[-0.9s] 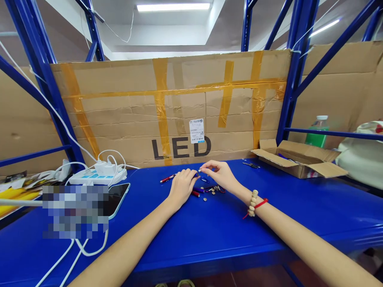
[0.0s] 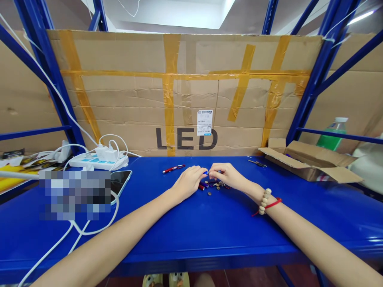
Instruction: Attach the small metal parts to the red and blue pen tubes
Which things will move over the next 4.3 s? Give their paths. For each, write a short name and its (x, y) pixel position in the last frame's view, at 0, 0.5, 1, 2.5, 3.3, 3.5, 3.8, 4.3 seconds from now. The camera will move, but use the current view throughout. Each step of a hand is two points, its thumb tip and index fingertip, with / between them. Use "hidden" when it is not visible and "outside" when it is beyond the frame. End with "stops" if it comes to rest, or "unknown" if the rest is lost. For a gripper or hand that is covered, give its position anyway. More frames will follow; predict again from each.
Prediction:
blue pen tube: (206, 173) (204, 170) (191, 163) (196, 167) stops
small metal pen part: hidden hidden (207, 173) (203, 173) (202, 169) stops
left hand: (205, 174)/(207, 174) (203, 172)/(208, 171) (194, 162)/(194, 168) (199, 170)/(199, 171) stops
right hand: (208, 172)/(210, 180) (205, 167)/(206, 178) (210, 176)/(209, 176) (204, 173)/(204, 172) (205, 172)/(199, 169) (204, 174)/(199, 168) (203, 178)/(200, 173) (203, 176)/(202, 176)

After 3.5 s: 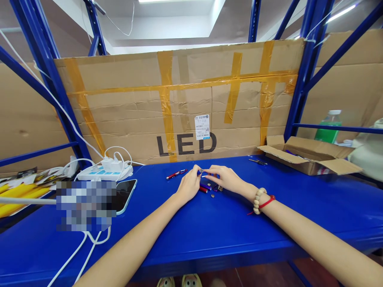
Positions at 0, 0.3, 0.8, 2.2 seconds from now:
right hand: (206, 177)/(201, 172) (205, 181)/(202, 177) (205, 180)/(205, 179) (204, 182)/(202, 180)

